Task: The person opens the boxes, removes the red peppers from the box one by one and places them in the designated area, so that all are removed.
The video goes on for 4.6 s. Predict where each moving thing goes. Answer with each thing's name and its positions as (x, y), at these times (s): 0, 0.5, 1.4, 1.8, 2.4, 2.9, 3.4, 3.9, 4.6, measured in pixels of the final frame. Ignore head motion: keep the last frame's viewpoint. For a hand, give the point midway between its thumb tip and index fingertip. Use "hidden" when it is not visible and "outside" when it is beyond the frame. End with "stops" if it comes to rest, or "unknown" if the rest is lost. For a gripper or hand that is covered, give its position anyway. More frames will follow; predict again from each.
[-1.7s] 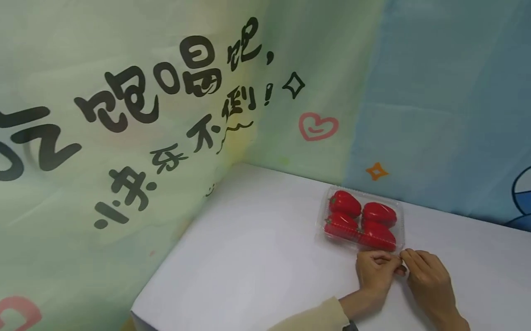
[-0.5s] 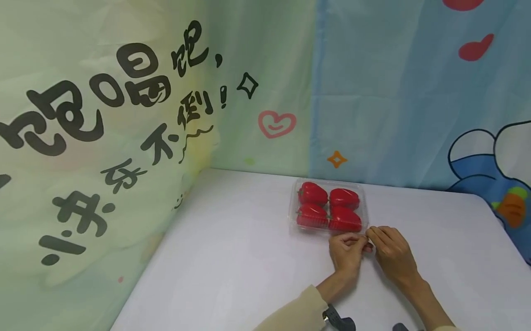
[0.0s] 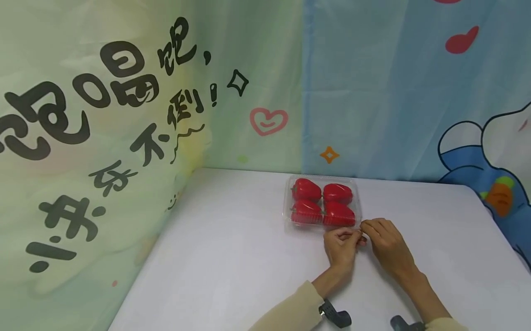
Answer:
clear plastic clamshell box: (323, 203) (322, 203) (322, 201) (323, 200) (324, 199) (323, 197) (323, 198) (320, 208) (319, 218)
red bell pepper: (339, 215) (339, 215) (339, 215) (339, 215) (339, 215) (339, 215) (339, 215) (336, 236) (336, 254)
left hand: (366, 230) (366, 230) (365, 230) (365, 230) (317, 226) (288, 214) (291, 217) (286, 236) (282, 250)
right hand: (369, 228) (369, 229) (370, 206) (375, 190) (377, 176) (378, 170) (377, 167) (372, 159) (354, 166)

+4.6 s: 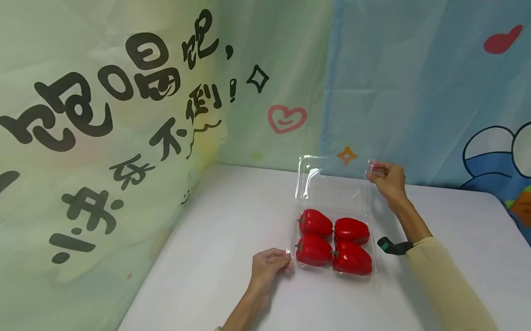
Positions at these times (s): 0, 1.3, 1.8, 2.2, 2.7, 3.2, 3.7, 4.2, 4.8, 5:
left hand: (297, 253) (299, 252) (299, 253) (298, 253) (298, 252) (298, 252) (297, 251) (295, 246) (295, 221) (299, 215)
right hand: (372, 170) (369, 186) (378, 188) (382, 193) (379, 209) (372, 229) (368, 244) (362, 251) stops

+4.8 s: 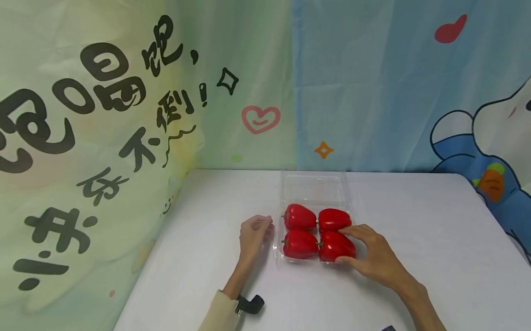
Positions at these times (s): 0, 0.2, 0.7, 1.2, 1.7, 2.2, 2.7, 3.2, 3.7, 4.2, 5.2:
red bell pepper: (337, 246) (337, 246) (337, 246) (337, 247) (337, 246) (338, 245) (341, 238) (345, 234) (360, 223) (374, 214) (374, 205)
left hand: (278, 218) (281, 212) (286, 206) stops
right hand: (341, 243) (341, 244) (340, 244) (339, 244) (339, 242) (341, 240) (346, 234) (350, 229) (366, 219) (384, 210) (383, 199)

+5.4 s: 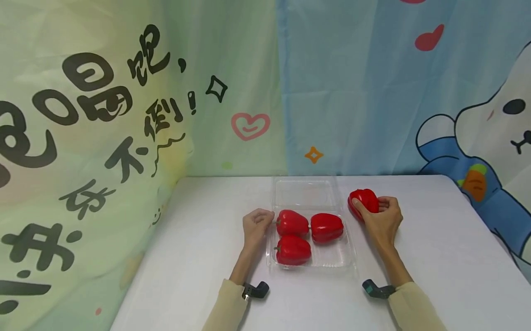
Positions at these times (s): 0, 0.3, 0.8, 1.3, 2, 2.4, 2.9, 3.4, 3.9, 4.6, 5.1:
right hand: (370, 198) (370, 195) (372, 195) (370, 196) (370, 195) (370, 195) (380, 194) (370, 195) (342, 207) (331, 218) (331, 221)

